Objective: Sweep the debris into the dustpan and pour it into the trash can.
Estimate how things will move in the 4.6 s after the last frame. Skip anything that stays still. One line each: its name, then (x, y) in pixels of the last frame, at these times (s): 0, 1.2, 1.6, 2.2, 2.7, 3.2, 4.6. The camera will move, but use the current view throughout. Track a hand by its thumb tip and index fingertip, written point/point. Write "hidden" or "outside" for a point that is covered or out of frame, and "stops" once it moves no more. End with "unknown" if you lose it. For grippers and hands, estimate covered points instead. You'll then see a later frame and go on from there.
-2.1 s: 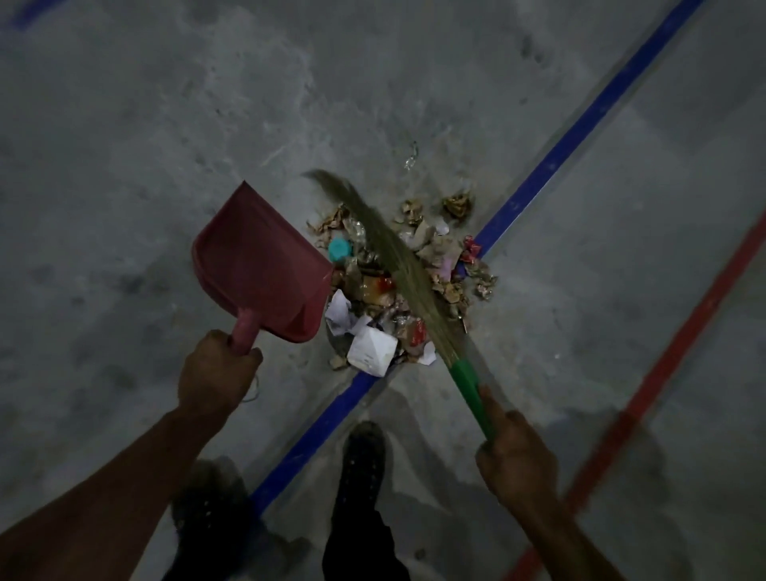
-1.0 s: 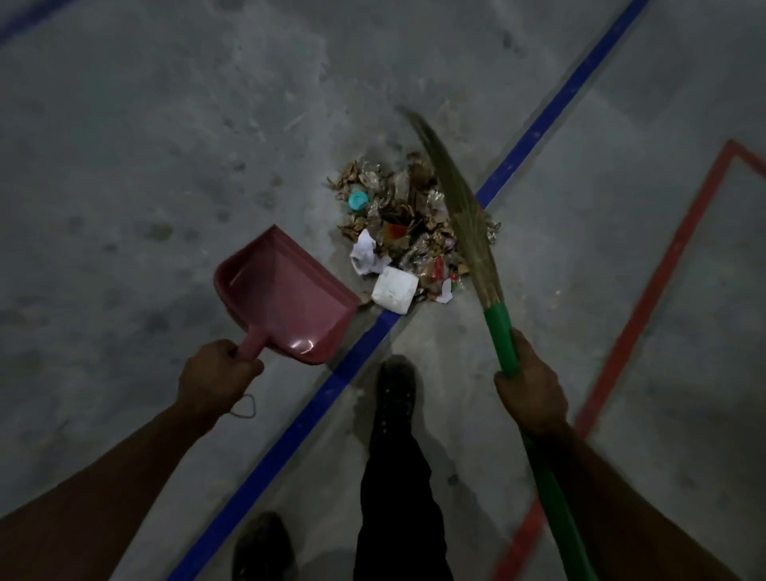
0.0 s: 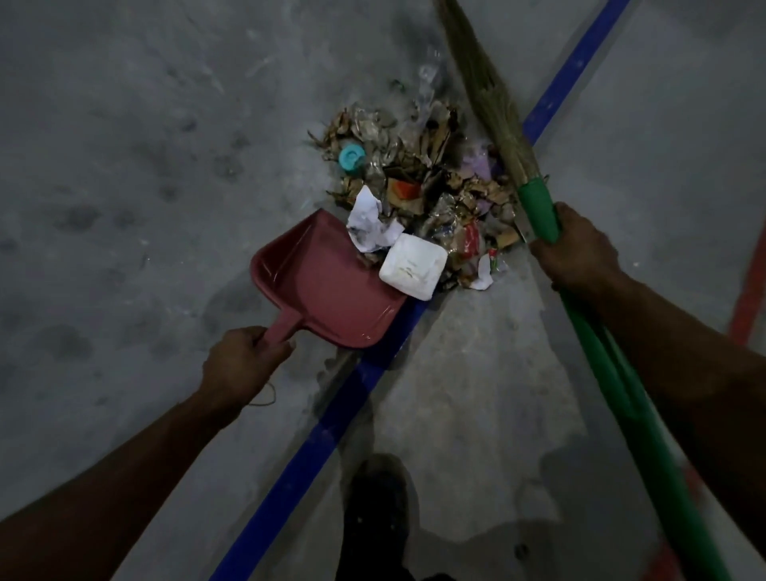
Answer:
red plastic dustpan: (329, 283) (337, 242) (368, 243) (378, 247) (376, 238) (377, 241) hidden
grass broom with green handle: (531, 186) (588, 284) (525, 295) (553, 284) (501, 282) (478, 305) hidden
pile of dry leaves and wrappers: (419, 186) (405, 204) (418, 203) (419, 199) (409, 198) (401, 195) hidden
crumpled white paper: (371, 222) (334, 241) (366, 244) (381, 246) (381, 239) (379, 242) hidden
left hand: (292, 338)/(282, 352) (293, 260)/(280, 250) (327, 262)/(317, 254) (347, 264)/(323, 260) (348, 260)/(325, 253) (344, 266)/(325, 264) unknown
right hand: (532, 243)/(543, 214) (575, 338)/(613, 307) (522, 348)/(546, 312) (548, 339)/(578, 300) (512, 339)/(525, 294) (491, 362)/(508, 316) unknown

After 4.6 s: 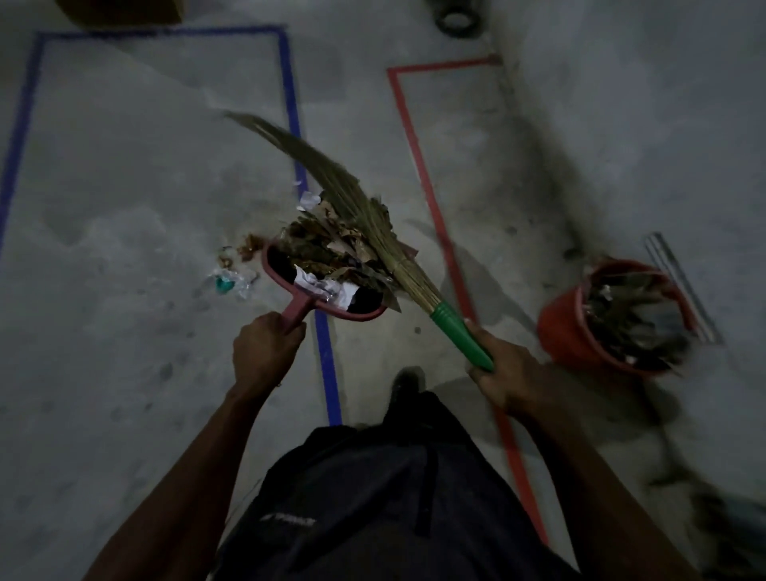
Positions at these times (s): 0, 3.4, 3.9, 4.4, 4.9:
red plastic dustpan: (326, 276) hidden hidden (705, 358) (654, 405)
grass broom with green handle: (437, 308) (710, 371) (736, 371) outside outside
pile of dry leaves and wrappers: (335, 249) (651, 298) (633, 315) stops
crumpled white paper: (326, 287) hidden (598, 333) stops
right hand: (470, 366)/(468, 316) (736, 402)/(727, 386) (761, 404)/(746, 391) outside outside

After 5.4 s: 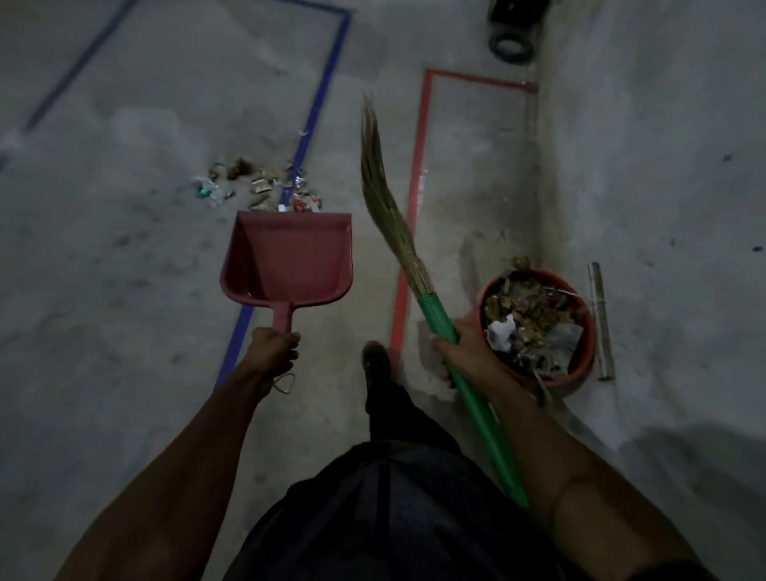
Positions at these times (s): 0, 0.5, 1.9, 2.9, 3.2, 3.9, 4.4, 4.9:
red plastic dustpan: (288, 260) (195, 155) outside (126, 131) (135, 128) (177, 151) (187, 153) (186, 143)
grass broom with green handle: (426, 296) (347, 182) (144, 55) (216, 169) (192, 182) (261, 177) (285, 199) (261, 165)
white square container: (284, 219) (284, 219) (284, 219) (284, 219) (284, 219) (284, 219) (306, 220) (299, 213)
left hand: (297, 335)/(292, 340) (224, 234)/(221, 237) outside (106, 157)/(100, 158) (115, 154)/(109, 156) (165, 177)/(158, 180) (176, 178)/(170, 181) (177, 170)/(171, 170)
right hand: (434, 338)/(438, 343) (354, 210)/(363, 217) (142, 76)/(150, 79) (205, 179)/(214, 186) (180, 193)/(194, 196) (260, 192)/(268, 190) (285, 210)/(295, 208) (256, 183)/(265, 180)

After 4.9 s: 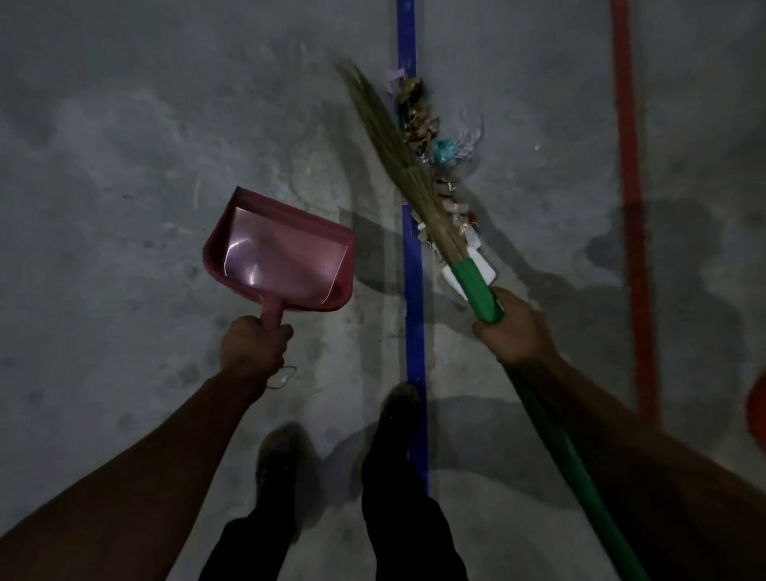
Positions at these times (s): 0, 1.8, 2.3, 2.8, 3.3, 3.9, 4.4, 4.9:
red plastic dustpan: (280, 252) (313, 226) (318, 226) (323, 226) (299, 190) (358, 188) (376, 209) (392, 244)
grass broom with green handle: (461, 264) (495, 406) (442, 349) (452, 296) (458, 210) (529, 162) (481, 97) (506, 114)
white square container: (469, 273) (410, 168) stops
teal plastic cap: (444, 152) hidden hidden hidden hidden (439, 130) (440, 131) (443, 153)
left hand: (289, 328)/(282, 338) (281, 273)/(267, 280) unknown
right hand: (475, 324)/(478, 300) (446, 425)/(460, 423) (406, 377)/(426, 371) (416, 335)/(426, 328) (433, 255)/(448, 244) (546, 217)/(555, 177) (505, 136)/(501, 104) (539, 161)/(530, 116)

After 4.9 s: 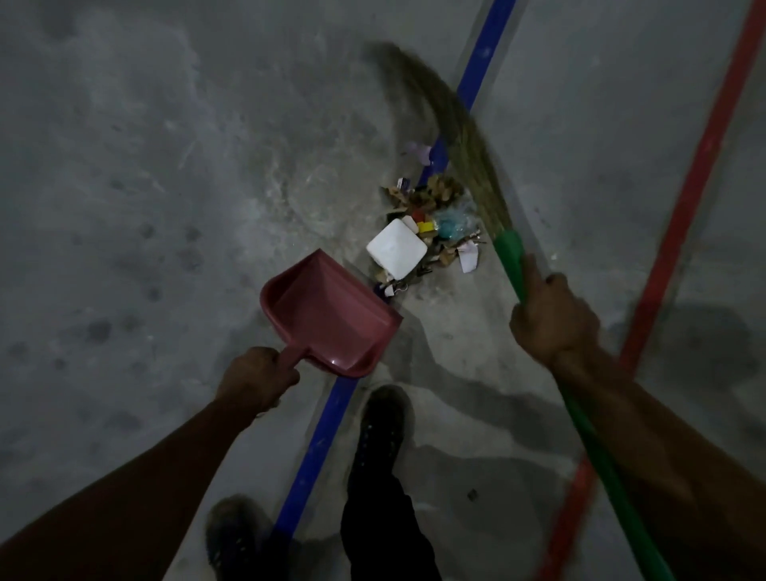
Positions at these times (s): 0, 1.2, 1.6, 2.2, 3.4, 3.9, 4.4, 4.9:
red plastic dustpan: (329, 314) (332, 331) (339, 308) (339, 300) (348, 311) (307, 304) (317, 295) (331, 311)
grass broom with green handle: (505, 235) (471, 303) (448, 309) (457, 350) (471, 357) (422, 312) (444, 346) (457, 357)
pile of dry leaves and wrappers: hidden (399, 289) (388, 275) (361, 288) (375, 291) (332, 285) (335, 282) (364, 287)
white square container: (396, 248) (381, 279) (383, 263) (355, 271) (364, 285) (326, 277) (335, 267) (345, 282)
teal plastic cap: (450, 225) (417, 294) (417, 293) (408, 305) (367, 279) (322, 273) (326, 263) (355, 279)
left hand: (294, 374)/(285, 379) (307, 360)/(291, 365) (314, 327)/(298, 335) (309, 318)/(295, 317) (317, 333)/(306, 335) (276, 329)/(265, 329) (287, 319)/(276, 316) (292, 329)/(283, 324)
right hand: (518, 303)/(531, 249) (479, 359)/(496, 314) (464, 357)/(466, 317) (467, 405)/(482, 366) (474, 410)/(494, 376) (433, 359)/(442, 320) (459, 400)/(467, 362) (454, 409)/(475, 375)

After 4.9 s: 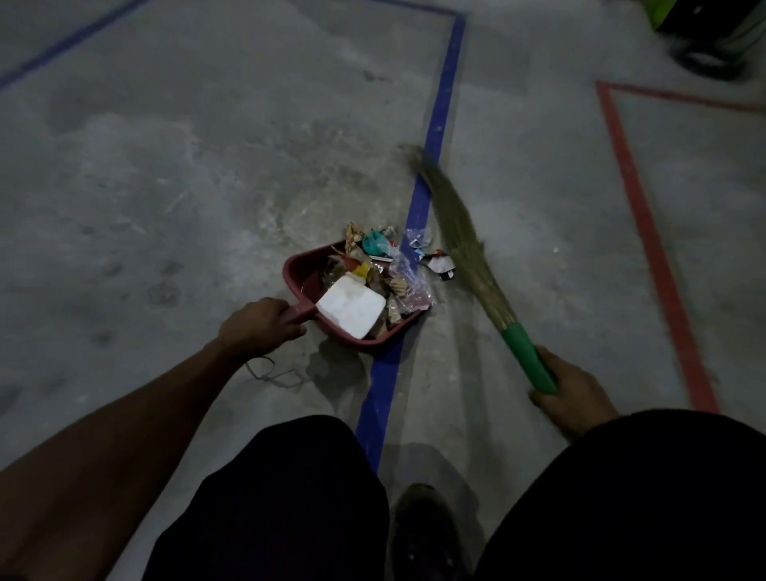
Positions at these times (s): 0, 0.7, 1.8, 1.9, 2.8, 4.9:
red plastic dustpan: (349, 295) (333, 287) (342, 215) (346, 165) hidden hidden
grass broom with green handle: (510, 327) (468, 272) (492, 276) (532, 244) hidden hidden
pile of dry leaves and wrappers: (383, 270) (362, 262) (359, 187) (367, 136) hidden hidden
white square container: (351, 305) (337, 297) (361, 230) (371, 183) hidden hidden
teal plastic cap: (376, 243) (360, 240) (351, 147) (360, 71) hidden hidden
left hand: (302, 324)/(289, 321) (293, 317)/(273, 326) (312, 274)/(289, 294) (307, 240)/(279, 264) unknown
right hand: (531, 396)/(539, 347) (495, 324)/(495, 279) (543, 350)/(535, 288) (608, 336)/(591, 260) unknown

